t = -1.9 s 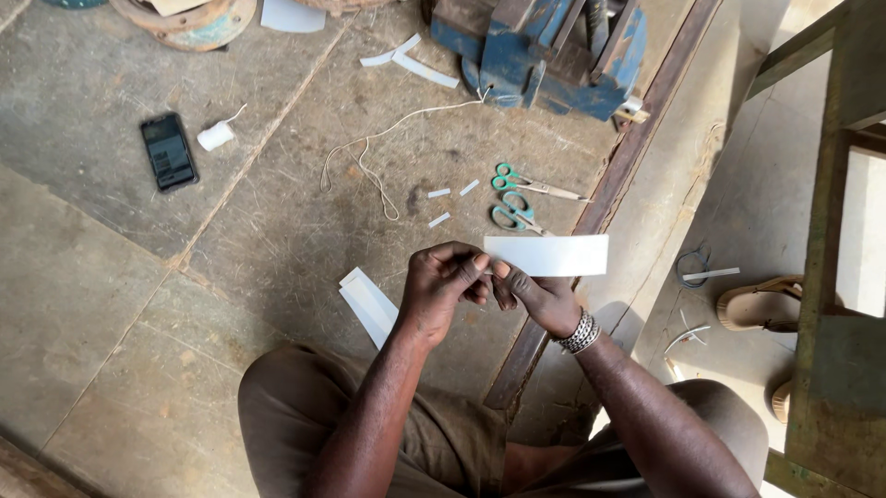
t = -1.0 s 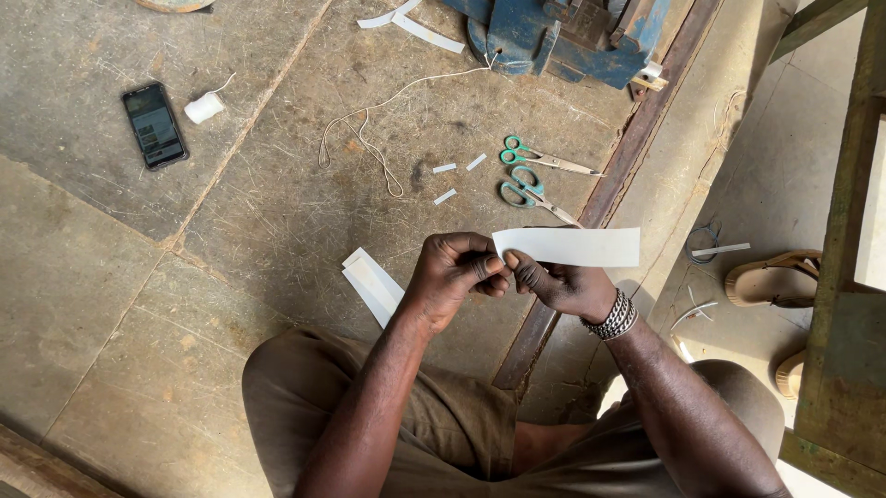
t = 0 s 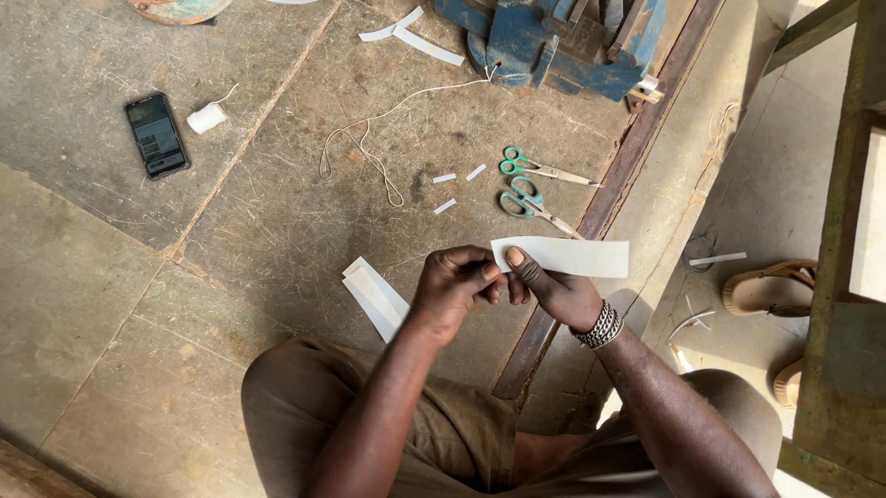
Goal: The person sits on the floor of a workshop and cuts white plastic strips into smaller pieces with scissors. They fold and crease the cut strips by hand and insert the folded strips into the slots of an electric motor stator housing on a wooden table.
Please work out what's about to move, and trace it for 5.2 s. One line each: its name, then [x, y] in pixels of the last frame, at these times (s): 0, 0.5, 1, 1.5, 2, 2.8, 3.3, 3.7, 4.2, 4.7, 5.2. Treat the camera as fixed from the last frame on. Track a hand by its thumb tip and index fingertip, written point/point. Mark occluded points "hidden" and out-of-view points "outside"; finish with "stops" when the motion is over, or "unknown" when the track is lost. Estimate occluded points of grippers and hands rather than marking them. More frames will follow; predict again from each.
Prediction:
white plastic strip: [559, 257] [551, 276] [555, 264] [545, 282] [547, 275] [548, 263] [550, 268] [545, 258] [546, 261] [544, 255] [539, 265]
left hand: [497, 265]/[497, 266] [493, 266]/[495, 263] [485, 261]/[489, 256] [487, 262]/[489, 262] [487, 260]/[489, 257] [479, 246]/[487, 252] [487, 255]/[491, 276] [482, 253]/[491, 272] [486, 259]/[500, 282] [483, 258]/[504, 275] [493, 262]/[496, 285]
right hand: [511, 257]/[502, 274] [499, 263]/[497, 273] [504, 262]/[494, 275] [492, 268]/[489, 280] [493, 267]/[486, 276] [499, 260]/[486, 277] [505, 268]/[496, 295] [509, 261]/[499, 287] [510, 265]/[500, 286] [507, 261]/[497, 284] [502, 265]/[492, 285]

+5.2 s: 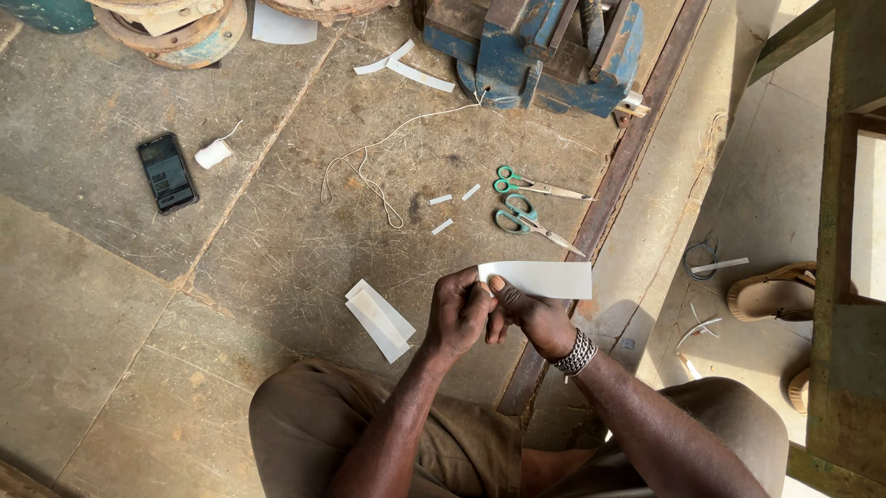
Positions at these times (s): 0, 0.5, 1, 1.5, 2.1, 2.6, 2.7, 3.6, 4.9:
white plastic strip: [536, 279] [538, 274] [503, 264] [484, 233] [543, 255] [550, 263] [552, 263] [547, 280] [546, 283]
left hand: [490, 279]/[494, 301] [492, 287]/[496, 307] [492, 274]/[489, 283] [453, 260]/[445, 247] [488, 279]/[492, 274] [494, 288]/[500, 287] stops
right hand: [500, 281]/[492, 301] [501, 278]/[497, 301] [513, 283]/[514, 273] [514, 265]/[525, 260] [516, 272]/[509, 279] [518, 293]/[505, 288] [518, 292]/[506, 287] [502, 291]/[494, 293] [498, 290]/[496, 299]

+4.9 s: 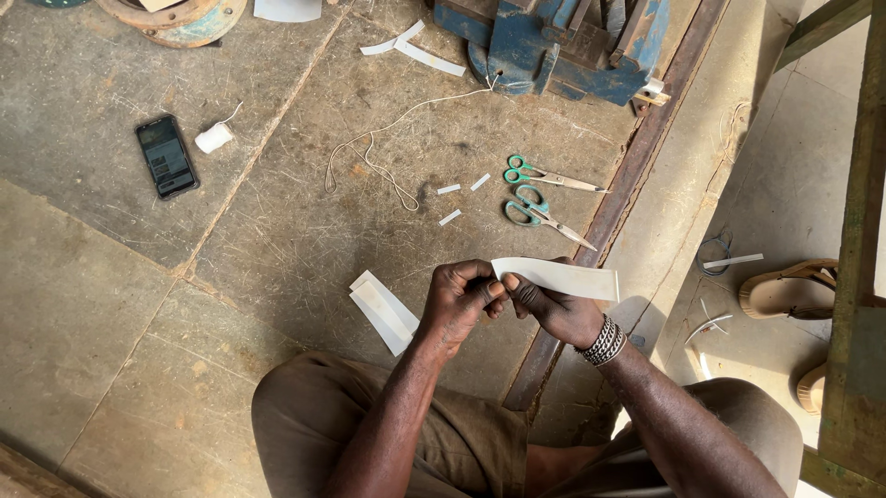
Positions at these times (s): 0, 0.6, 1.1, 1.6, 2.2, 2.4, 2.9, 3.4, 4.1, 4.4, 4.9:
white plastic strip: [556, 277] [563, 272] [553, 287] [555, 280] [556, 289] [550, 291] [543, 301] [544, 293] [537, 277] [549, 274] [543, 268]
left hand: [505, 282]/[507, 287] [502, 280]/[507, 281] [504, 282]/[507, 280] [504, 280]/[508, 278] [496, 276]/[501, 274] [493, 278]/[497, 273] [493, 278]/[497, 275] [492, 271]/[497, 272] [484, 263]/[491, 282] [488, 268]/[499, 288] [492, 269]/[508, 283]
right hand: [507, 283]/[504, 293] [521, 278]/[512, 283] [510, 279]/[510, 287] [514, 281]/[507, 282] [517, 289]/[518, 280] [515, 292]/[518, 277] [504, 294]/[505, 295] [506, 294]/[509, 283] [514, 279]/[507, 306] [515, 276]/[510, 302] [513, 273]/[505, 293]

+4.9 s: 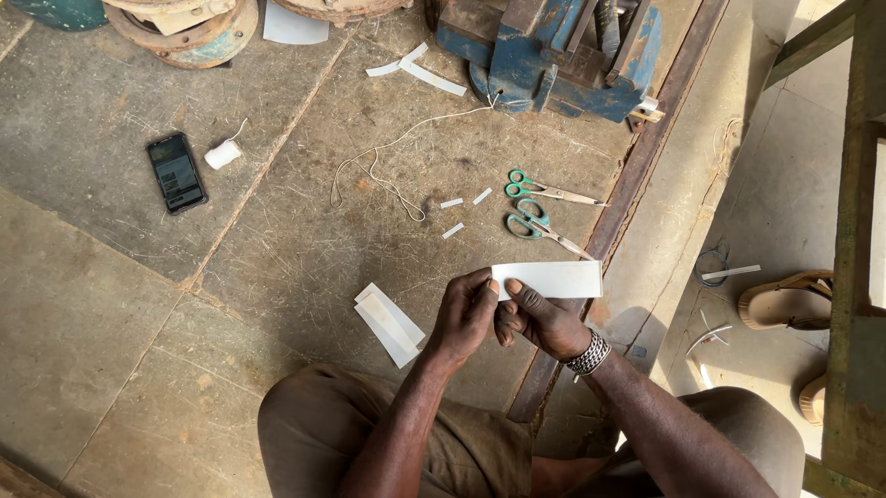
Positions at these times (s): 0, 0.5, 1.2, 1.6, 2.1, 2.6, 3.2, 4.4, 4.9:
white plastic strip: [547, 279] [543, 283] [562, 252] stops
white plastic strip: [388, 328] [388, 328] [381, 323] [373, 276] [547, 256] [564, 269] [563, 267] [569, 272] [568, 286]
left hand: [495, 282]/[511, 295] [495, 288]/[509, 302] [377, 296]/[345, 276] [347, 264]/[342, 258] [499, 279]/[499, 272] [508, 290]/[508, 291] [504, 284]/[502, 279] [505, 288]/[510, 290] [508, 293]/[507, 295]
right hand: [516, 285]/[507, 305] [514, 283]/[506, 304] [482, 309]/[477, 310] [489, 301]/[484, 302] [517, 276]/[504, 299] [531, 295]/[518, 294] [523, 290]/[513, 292] [532, 291]/[518, 288] [520, 300]/[516, 283]

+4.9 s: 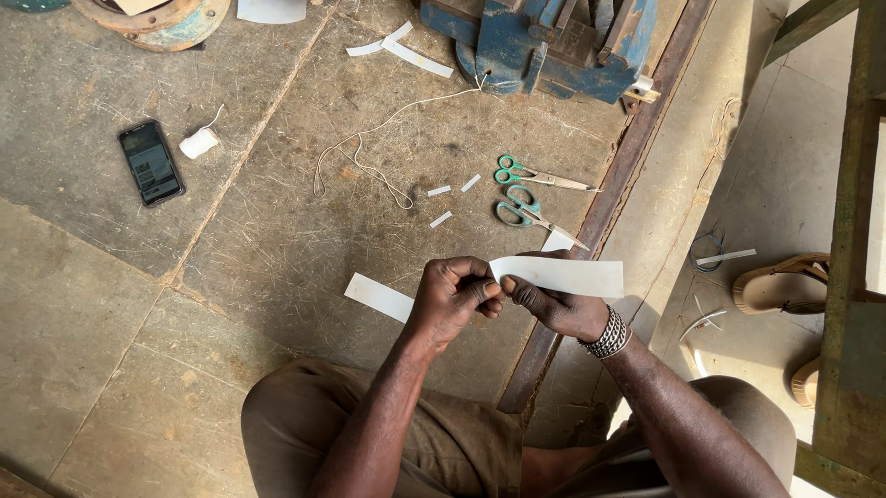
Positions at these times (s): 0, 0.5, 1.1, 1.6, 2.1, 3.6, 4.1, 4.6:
white plastic strip: [558, 275] [556, 277] [558, 276] [551, 287] [547, 286] [552, 291] [560, 272] [540, 272]
left hand: [498, 282]/[497, 285] [495, 281]/[497, 283] [492, 275]/[495, 275] [492, 276]/[496, 276] [495, 276]/[497, 280] [487, 271]/[490, 270] [489, 261]/[500, 278] [478, 263]/[487, 284]
right hand: [510, 289]/[506, 272] [505, 283]/[502, 291] [508, 274]/[509, 278] [498, 271]/[499, 280] [496, 275]/[495, 287] [501, 282]/[496, 284] [515, 269]/[505, 298] [510, 276]/[498, 301]

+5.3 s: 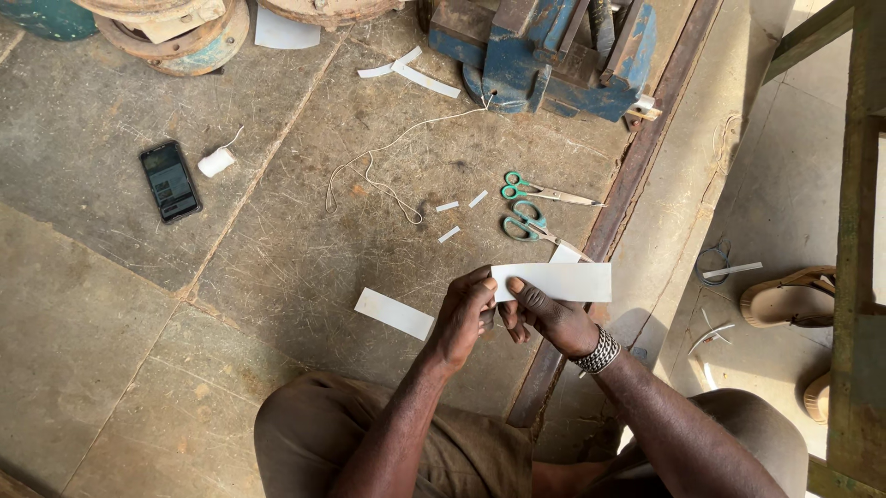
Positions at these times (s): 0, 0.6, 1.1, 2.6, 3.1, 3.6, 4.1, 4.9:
white plastic strip: [552, 282] [556, 277] [557, 276] [562, 265] [564, 267] [557, 282] [550, 283] [547, 295]
left hand: [491, 280]/[501, 300] [497, 286]/[514, 302] stops
right hand: [519, 283]/[509, 309] [523, 281]/[513, 306] [522, 278]/[511, 302] [524, 284]/[516, 288] [523, 291]/[514, 284] [511, 289]/[508, 294] stops

